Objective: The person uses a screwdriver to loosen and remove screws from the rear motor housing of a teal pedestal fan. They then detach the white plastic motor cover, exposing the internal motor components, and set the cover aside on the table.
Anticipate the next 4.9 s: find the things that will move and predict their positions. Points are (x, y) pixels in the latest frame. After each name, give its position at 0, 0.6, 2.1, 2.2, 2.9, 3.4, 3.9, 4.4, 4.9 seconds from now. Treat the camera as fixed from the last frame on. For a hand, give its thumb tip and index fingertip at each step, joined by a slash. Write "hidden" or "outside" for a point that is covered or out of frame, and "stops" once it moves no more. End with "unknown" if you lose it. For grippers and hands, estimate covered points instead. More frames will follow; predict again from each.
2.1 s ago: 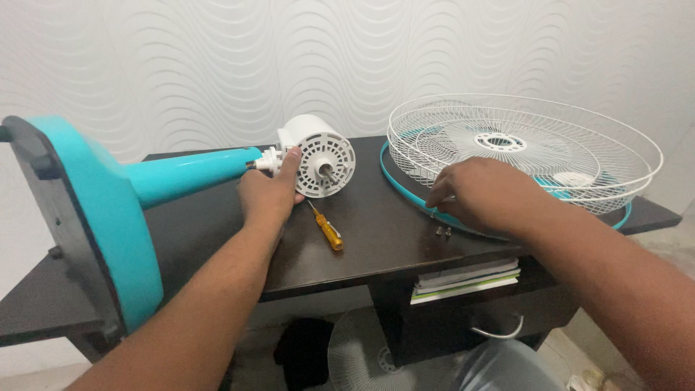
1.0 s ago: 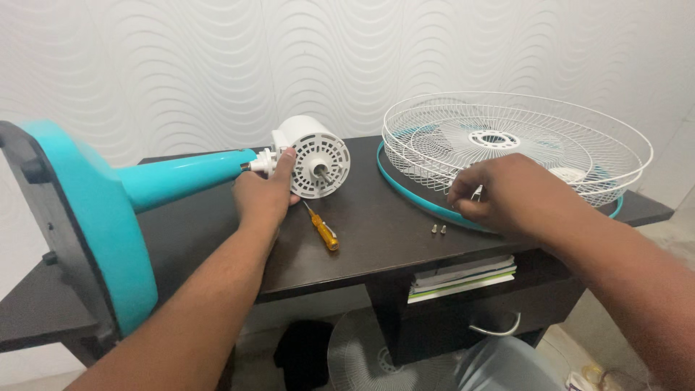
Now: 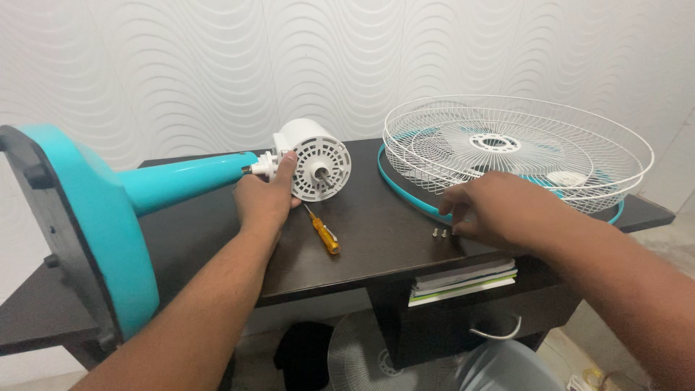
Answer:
yellow-handled screwdriver: (324, 234) (324, 234) (324, 234) (324, 234) (324, 234) (321, 227) (318, 208) (319, 193) (317, 196)
right hand: (460, 229)/(446, 213) (442, 236)/(434, 228) (450, 228)/(442, 221) (450, 230)/(444, 222) (436, 189)/(438, 183) (312, 242)/(337, 238) (321, 212)/(336, 219) (326, 196)/(313, 208) (324, 193)/(306, 208)

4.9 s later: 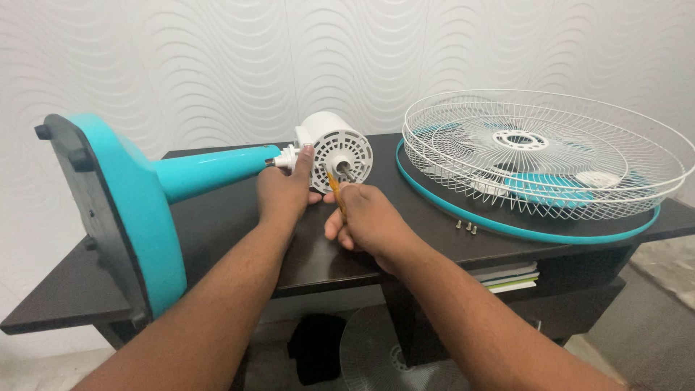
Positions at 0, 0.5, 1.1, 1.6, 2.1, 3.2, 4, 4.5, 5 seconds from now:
left hand: (309, 148)/(310, 169) (307, 148)/(310, 184) (310, 183)/(269, 133) (313, 176)/(282, 150) (313, 158)/(285, 152) stops
right hand: (346, 188)/(327, 202) (347, 190)/(328, 205) (348, 185)/(328, 201) (349, 187)/(329, 204) (345, 191)/(334, 206) (335, 193)/(355, 192) (348, 185)/(341, 206) (346, 190)/(340, 200) (341, 196)/(339, 212)

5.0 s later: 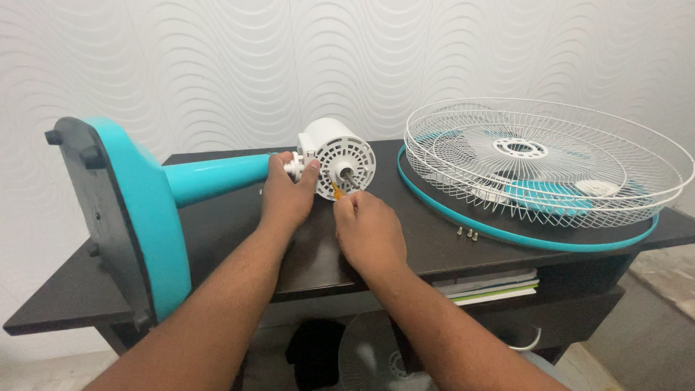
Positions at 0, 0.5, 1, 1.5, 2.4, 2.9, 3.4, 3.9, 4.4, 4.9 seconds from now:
right hand: (343, 201)/(341, 217) (337, 206)/(344, 213) (337, 192)/(348, 206) (344, 202)/(339, 221) (342, 201)/(341, 208) (330, 209)/(341, 216) (347, 186)/(345, 216) (339, 198)/(338, 212) (349, 187)/(349, 213) (334, 195)/(343, 206)

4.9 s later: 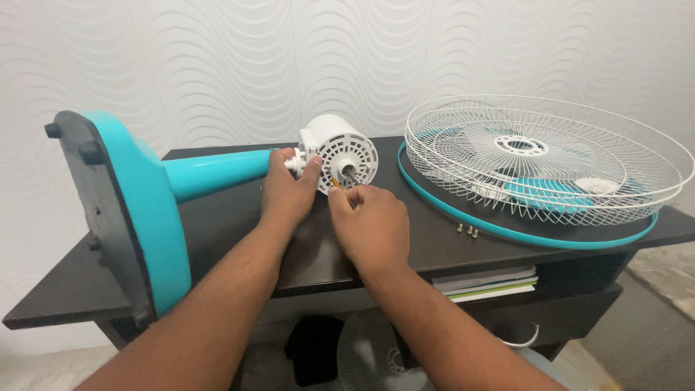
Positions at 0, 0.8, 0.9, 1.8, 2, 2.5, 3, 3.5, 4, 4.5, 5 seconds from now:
yellow-handled screwdriver: (337, 185) (356, 194) (354, 194) (342, 184) (343, 183) (351, 194) stops
right hand: (335, 191)/(344, 203) (348, 194)/(358, 201) (346, 194)/(359, 201) (350, 188)/(341, 208) (349, 190)/(345, 210) (341, 192)/(346, 191) (342, 193)/(349, 211) (346, 182)/(347, 207) (347, 191)/(361, 204) (348, 193)/(360, 209) (349, 191)/(363, 203)

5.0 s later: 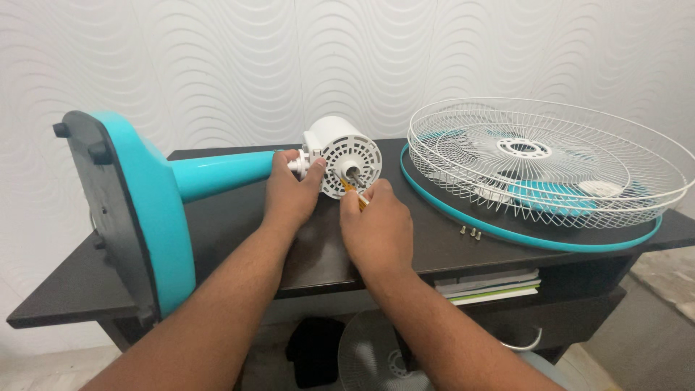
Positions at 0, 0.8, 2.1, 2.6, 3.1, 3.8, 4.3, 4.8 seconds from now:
right hand: (351, 192)/(365, 204) (340, 199)/(352, 191) (339, 194)/(345, 185) (349, 191)/(361, 192) (352, 177)/(363, 191) (350, 187)/(363, 193) (349, 180)/(364, 189) (332, 194)/(344, 190)

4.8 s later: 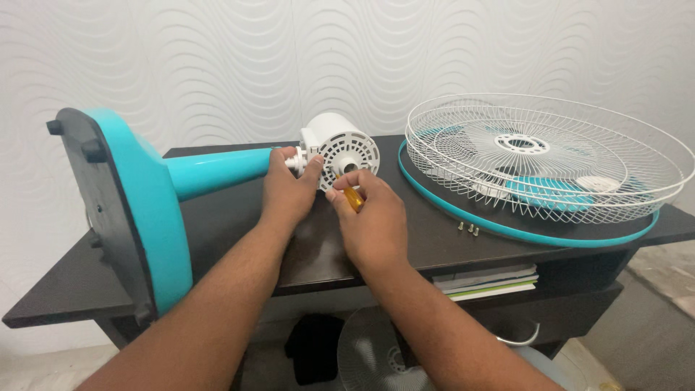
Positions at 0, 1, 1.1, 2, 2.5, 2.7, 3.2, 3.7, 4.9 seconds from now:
yellow-handled screwdriver: (351, 194) (343, 182) (346, 188) (355, 190) (345, 182) (352, 191) (350, 197) (362, 190) (352, 192)
right hand: (330, 191)/(342, 188) (345, 181)/(360, 187) (348, 187)/(359, 188) (346, 188)/(358, 184) (346, 178)/(359, 184) (343, 186)/(357, 188) (337, 187)/(341, 185) (355, 185)/(368, 182) (343, 194)/(341, 187)

